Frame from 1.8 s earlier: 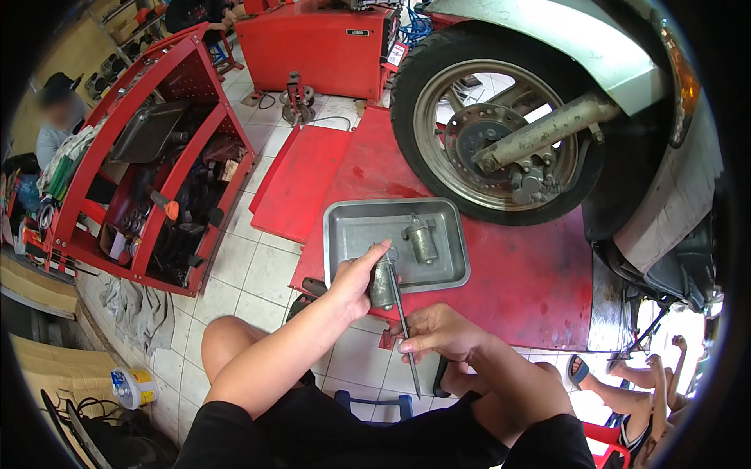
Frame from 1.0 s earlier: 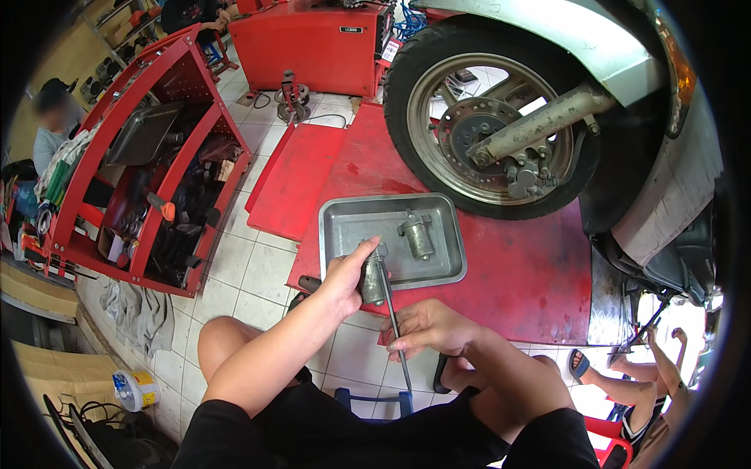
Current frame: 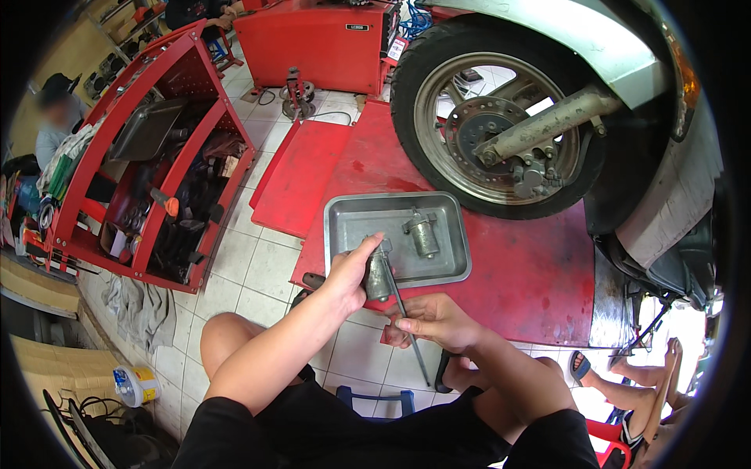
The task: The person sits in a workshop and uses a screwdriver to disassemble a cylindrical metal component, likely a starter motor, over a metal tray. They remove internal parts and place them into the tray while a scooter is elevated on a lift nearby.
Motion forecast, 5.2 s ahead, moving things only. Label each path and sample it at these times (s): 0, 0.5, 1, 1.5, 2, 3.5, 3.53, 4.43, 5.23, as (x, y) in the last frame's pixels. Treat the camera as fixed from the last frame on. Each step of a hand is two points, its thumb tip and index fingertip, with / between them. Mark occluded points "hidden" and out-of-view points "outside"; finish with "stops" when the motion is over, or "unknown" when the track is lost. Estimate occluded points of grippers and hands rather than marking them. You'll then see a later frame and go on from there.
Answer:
dark grey cylindrical starter motor: (378, 273) (359, 271) (334, 271) (333, 275) (340, 273) (344, 274) stops
long black screwdriver shaft: (406, 319) (381, 321) (357, 316) (362, 320) (361, 323) (371, 311) (371, 311) (379, 323) (371, 317)
left hand: (378, 232)/(380, 246) (359, 232)/(362, 246) (331, 234)/(336, 248) (334, 236)/(338, 252) (341, 236)/(343, 251) (340, 235)/(345, 250) (340, 235)/(345, 249) (355, 242)/(356, 253) (348, 237)/(349, 250)
right hand: (400, 331)/(386, 311) (377, 329)/(366, 317) (349, 324)/(346, 310) (354, 326)/(352, 312) (351, 325)/(347, 317) (365, 317)/(359, 314) (365, 317)/(359, 314) (369, 320)/(363, 311) (359, 321)/(362, 320)

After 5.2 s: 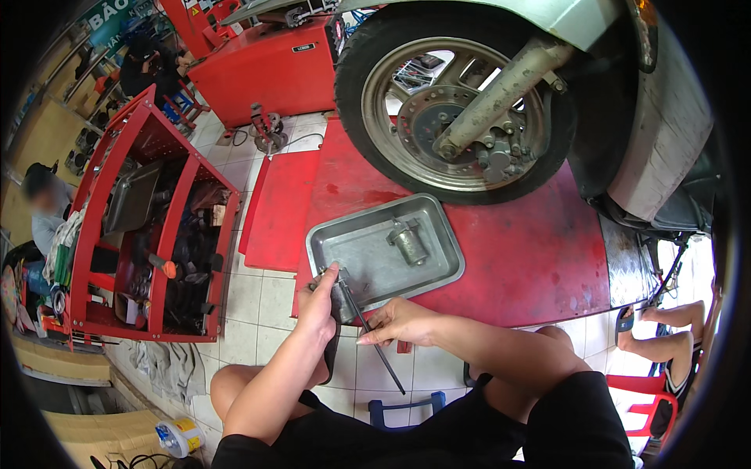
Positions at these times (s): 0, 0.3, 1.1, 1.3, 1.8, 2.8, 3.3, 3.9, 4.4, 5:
dark grey cylindrical starter motor: (341, 299) (330, 295) (360, 294) (364, 290) (314, 275) (334, 274) (354, 272) (378, 311) (397, 289) (367, 287)
long black screwdriver shaft: (372, 337) (378, 331) (391, 270) (394, 260) (365, 267) (432, 289) (440, 302) (445, 307) (442, 310) (423, 295)
left hand: (333, 264)/(339, 275) (316, 262)/(312, 273) (353, 260)/(347, 265) (356, 257)/(347, 260) (290, 243)/(296, 251) (365, 281)/(335, 238) (318, 250)/(351, 241) (352, 300)/(390, 259) (381, 283)/(397, 239) (323, 246)/(364, 257)
right hand: (359, 343)/(365, 340) (360, 328)/(365, 331) (371, 291)/(381, 288) (372, 281)/(379, 281) (361, 286)/(375, 283) (440, 308)/(437, 298) (444, 324)/(439, 314) (419, 335)/(418, 315) (417, 311)/(417, 292) (422, 324)/(425, 293)

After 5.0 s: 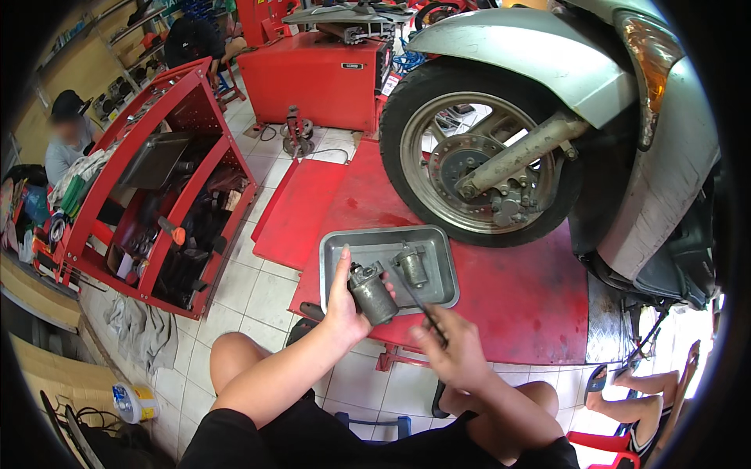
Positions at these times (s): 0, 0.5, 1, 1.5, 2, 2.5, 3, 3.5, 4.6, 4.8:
dark grey cylindrical starter motor: (372, 294) (378, 320) (381, 327) (384, 329) (383, 333) (381, 332) (353, 299) (343, 301) (353, 303) (357, 307)
long black screwdriver shaft: (422, 310) (478, 324) (476, 333) (471, 336) (467, 334) (465, 315) (436, 284) (418, 273) (435, 263) (437, 279)
left hand: (342, 249)/(374, 268) (369, 266)/(385, 292) (383, 277)/(382, 299) (386, 279)/(385, 302) (387, 285)/(386, 309) (389, 283)/(388, 308) (354, 251)/(356, 275) (340, 250)/(347, 272) (347, 252)/(356, 275) (353, 253)/(361, 279)
right hand: (417, 336)/(424, 308) (459, 336)/(453, 319) (467, 332)/(463, 323) (458, 337)/(456, 327) (448, 337)/(448, 329) (444, 319)/(453, 295) (414, 283)/(421, 258) (394, 273)/(395, 257) (408, 270)/(412, 256) (403, 284)/(403, 277)

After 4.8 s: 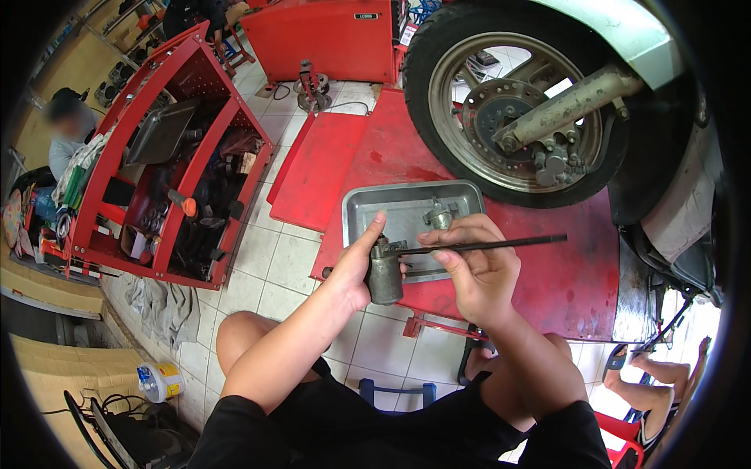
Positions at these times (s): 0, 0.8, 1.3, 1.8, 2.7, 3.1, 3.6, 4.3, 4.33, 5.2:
dark grey cylindrical starter motor: (385, 273) (385, 276) (388, 278) (385, 277) (374, 274) (356, 271) (353, 264) stops
long black screwdriver shaft: (479, 245) (478, 246) (479, 244) (476, 250) (458, 251) (438, 255) (441, 246) (420, 261) (417, 262) (414, 259)
left hand: (379, 213)/(388, 242) (382, 218)/(392, 246) (388, 221)/(395, 249) (383, 221)/(394, 248) (366, 220)/(376, 246) (343, 219)/(354, 244) (333, 211)/(347, 235) stops
right hand: (440, 251)/(440, 243) (441, 254)/(442, 239) (440, 248)/(447, 235) (438, 254)/(447, 235) (419, 255)/(424, 246) (409, 261)/(410, 255) (424, 253)/(424, 249) (413, 267)/(409, 262) (410, 269)/(406, 264) (411, 262)/(406, 257)

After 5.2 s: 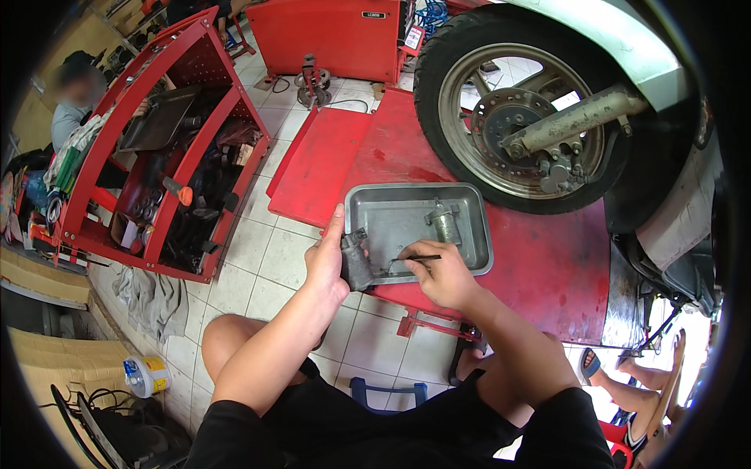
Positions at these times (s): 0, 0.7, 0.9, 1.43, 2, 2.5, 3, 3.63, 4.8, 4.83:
dark grey cylindrical starter motor: (357, 261) (356, 261) (357, 260) (357, 260) (359, 260) (358, 260) (358, 260) (359, 261) (393, 274) (395, 274)
long black screwdriver shaft: (417, 258) (425, 246) (417, 254) (426, 250) (431, 246) (423, 240) (417, 245) (412, 249) (501, 270) (504, 272)
left hand: (338, 205)/(353, 234) (337, 205)/(354, 234) (339, 205)/(355, 234) (341, 207)/(355, 231) (341, 205)/(356, 233) (341, 205)/(356, 232) (340, 206)/(355, 231) (341, 206)/(356, 234) (387, 212)/(396, 242) (390, 213)/(397, 243)
right hand: (413, 261)/(408, 256) (419, 253)/(413, 248) (412, 256)/(406, 252) (417, 260)/(413, 254) (428, 255)/(424, 250) (419, 245)/(413, 241) (413, 250)/(409, 245) (409, 253)/(405, 248) (490, 273)/(491, 264) (491, 274)/(492, 265)

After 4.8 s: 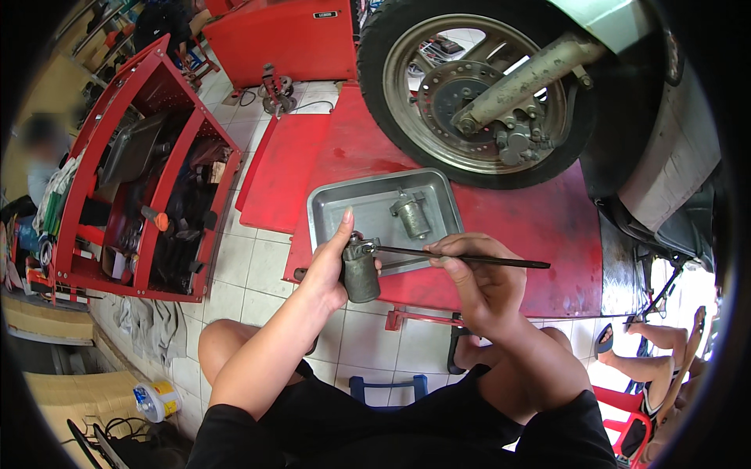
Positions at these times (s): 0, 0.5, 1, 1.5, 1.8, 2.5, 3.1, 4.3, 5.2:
dark grey cylindrical starter motor: (360, 271) (382, 276) (390, 277) (379, 272) (377, 274) (365, 269) (341, 273) (326, 278) (312, 273)
long black screwdriver shaft: (462, 257) (485, 265) (491, 259) (478, 259) (473, 257) (459, 247) (429, 247) (410, 249) (398, 255)
left hand: (344, 211)/(360, 239) (383, 216)/(386, 247) (392, 217)/(399, 251) (376, 215)/(380, 244) (373, 217)/(376, 246) (356, 213)/(370, 244) (329, 218)/(346, 245) (309, 222)/(330, 250) (294, 220)/(308, 247)
right hand: (448, 260)/(447, 251) (473, 267)/(467, 261) (465, 263)/(464, 256) (454, 262)/(454, 255) (445, 260)/(447, 238) (432, 235)/(428, 240) (396, 247)/(403, 238) (379, 246)/(383, 244) (364, 252)/(369, 257)

